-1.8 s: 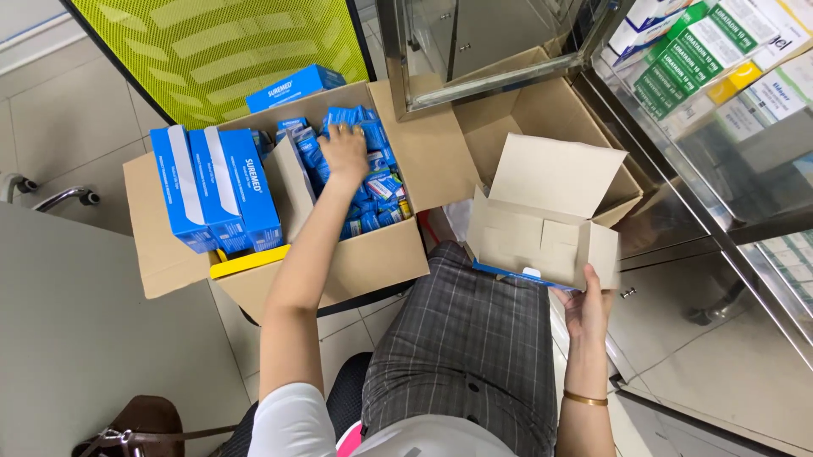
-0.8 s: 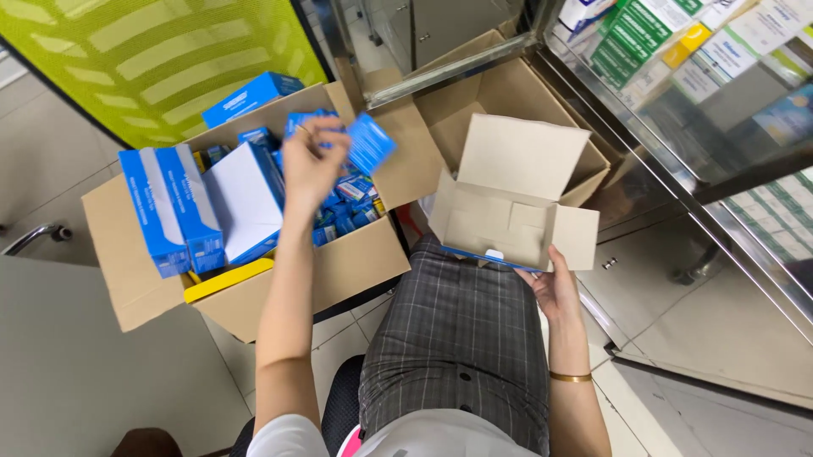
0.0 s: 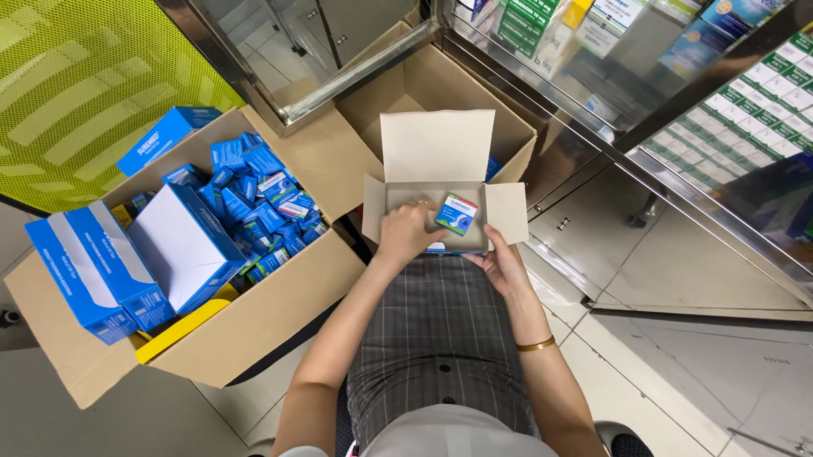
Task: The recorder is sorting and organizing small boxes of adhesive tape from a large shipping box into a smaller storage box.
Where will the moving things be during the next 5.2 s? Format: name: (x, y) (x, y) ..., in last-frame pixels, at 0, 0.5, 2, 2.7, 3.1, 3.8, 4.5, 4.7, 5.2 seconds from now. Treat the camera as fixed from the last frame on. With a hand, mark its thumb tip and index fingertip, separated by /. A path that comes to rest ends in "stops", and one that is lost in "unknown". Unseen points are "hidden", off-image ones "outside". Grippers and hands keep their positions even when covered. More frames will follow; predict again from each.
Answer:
small blue tape box: hidden hidden (267, 197) (442, 238) (442, 238) (442, 240) (460, 236) (465, 236) (467, 235)
left hand: (445, 235)/(432, 210) (457, 217)/(446, 211) (277, 213)/(248, 189) (424, 252)/(444, 224) (438, 242)/(436, 220) (436, 238)/(432, 225) (447, 225)/(436, 214) (448, 227)/(442, 221) (292, 195)/(277, 191)

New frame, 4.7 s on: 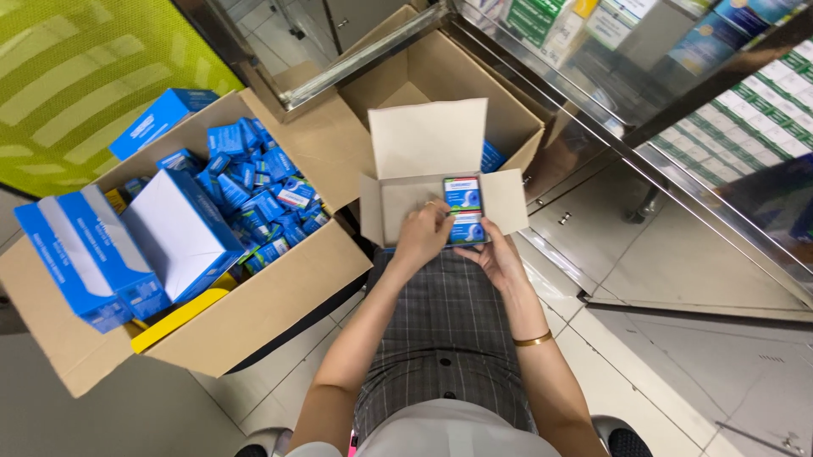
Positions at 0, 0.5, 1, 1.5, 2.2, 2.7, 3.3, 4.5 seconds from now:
open blue storage box with pale flaps: (431, 201) (436, 202) (436, 201) (434, 200) (435, 197) (440, 198) (436, 199) (447, 183)
small blue tape box: hidden hidden (278, 175) (427, 210) (437, 193) (451, 189) stops
left hand: (450, 218)/(444, 211) (290, 181)/(275, 177) (296, 191)/(264, 191) (413, 218)/(427, 197) (418, 209)/(426, 188) (390, 190)/(379, 178) (275, 184)/(266, 148) (456, 212)/(439, 180)

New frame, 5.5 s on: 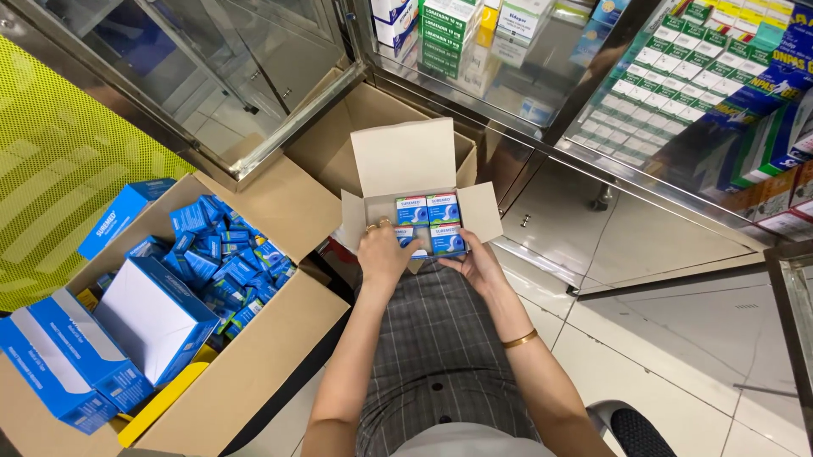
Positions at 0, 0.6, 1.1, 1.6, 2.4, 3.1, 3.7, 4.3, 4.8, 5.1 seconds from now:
small blue tape box: hidden hidden hidden hidden hidden (320, 219) (408, 215) (392, 215) (387, 217) (384, 216)
left hand: (419, 245)/(387, 236) (411, 244)/(388, 230) (410, 239)/(408, 240) (420, 260)/(415, 259) (254, 233)/(232, 216) (335, 235)/(281, 191) (416, 231)/(404, 193) (403, 225)/(379, 202) (402, 233)/(375, 209) (371, 234)/(385, 200)

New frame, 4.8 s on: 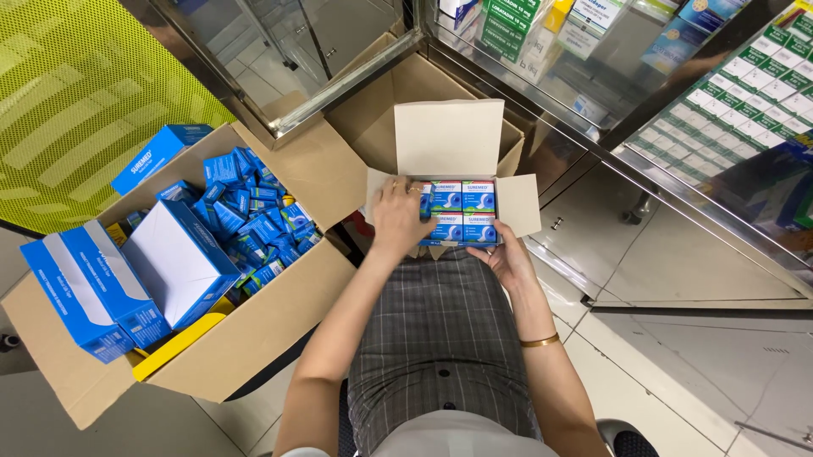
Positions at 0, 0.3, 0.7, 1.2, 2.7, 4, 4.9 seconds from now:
small blue tape box: (420, 198) (418, 197) (419, 195) (429, 196) (399, 198) stops
left hand: (435, 217)/(411, 189) (403, 213)/(423, 180) (410, 213)/(419, 178) (423, 214)/(430, 177) (305, 225)/(287, 195) (299, 234)/(292, 217) (386, 225)/(352, 207)
right hand: (496, 220)/(486, 219) (497, 220)/(487, 218) (498, 221)/(488, 219) (504, 223)/(494, 221) (481, 217)/(476, 216) (521, 258)/(544, 250) (417, 239)/(423, 188)

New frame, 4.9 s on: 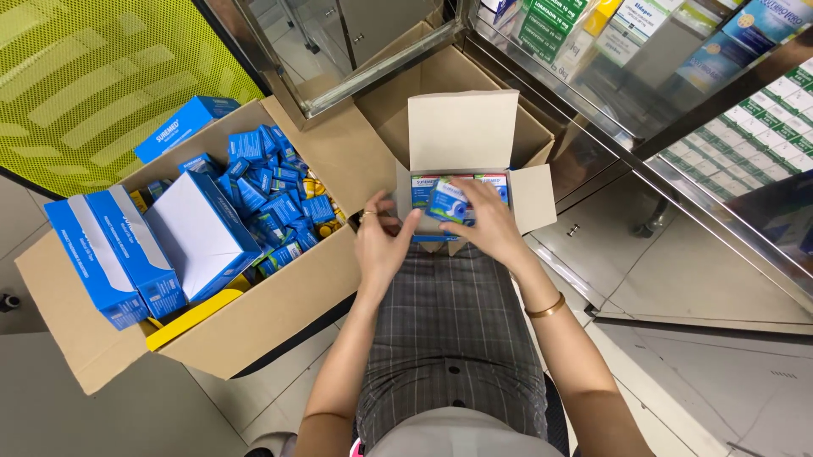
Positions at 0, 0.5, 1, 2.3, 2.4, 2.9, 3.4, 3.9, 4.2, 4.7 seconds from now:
blue and white Suremed carton: (201, 234) (201, 234) (201, 234) (201, 234) (201, 234) (201, 234) (184, 219) (180, 191) (172, 189) (183, 190)
blue and white Suremed carton: (135, 249) (135, 249) (135, 249) (135, 249) (135, 249) (135, 249) (122, 242) (131, 218) (124, 216) (120, 220)
blue and white Suremed carton: (91, 259) (91, 259) (91, 259) (91, 259) (91, 259) (91, 259) (82, 262) (77, 233) (65, 233) (39, 280)
small blue tape box: (450, 202) (432, 216) (433, 220) (430, 219) (422, 218) stops
left hand: (415, 212)/(382, 190) (400, 206)/(396, 204) (401, 205)/(398, 203) (394, 201)/(396, 202) (394, 200)/(394, 201) (275, 212)/(258, 203) (232, 257)/(185, 249) (196, 245)/(156, 230) (211, 255)/(163, 215) (253, 240)/(254, 213)
right hand: (443, 229)/(454, 178) (439, 238)/(427, 196) (431, 238)/(420, 213) (430, 252)/(425, 217) (437, 261)/(430, 228) (432, 250)/(427, 226) (434, 250)/(430, 229) (434, 248)/(429, 229) (436, 248)/(431, 230) (440, 245)/(434, 229)

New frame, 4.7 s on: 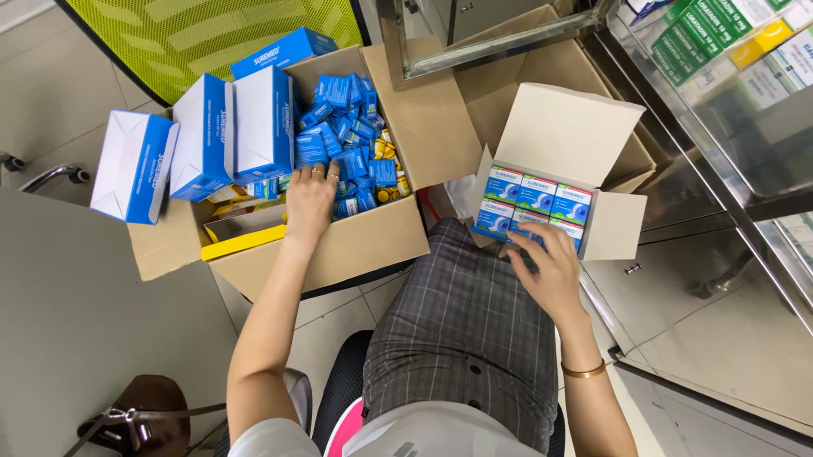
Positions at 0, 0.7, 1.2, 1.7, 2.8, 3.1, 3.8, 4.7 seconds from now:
open blue storage box with pale flaps: (536, 198) (550, 206) (551, 196) (552, 203) (549, 197) (545, 199) stops
small blue tape box: hidden (325, 195) (425, 208) (537, 223) (580, 201) (580, 201) (580, 201) hidden
small blue tape box: hidden hidden hidden hidden hidden hidden (468, 190) (549, 195)
left hand: (323, 188)/(332, 162) (158, 201)/(140, 198) (324, 187)/(326, 167) (537, 235)/(554, 174) (372, 141)/(368, 127) (334, 141)/(331, 116) (454, 223)/(440, 163) (505, 239)/(508, 222)
right hand: (512, 253)/(513, 235) (523, 251)/(524, 236) (532, 252)/(533, 237) (617, 252)/(643, 250) (618, 254)/(628, 243) (654, 263)/(669, 255) (563, 250)/(606, 234) (547, 218)/(555, 175)

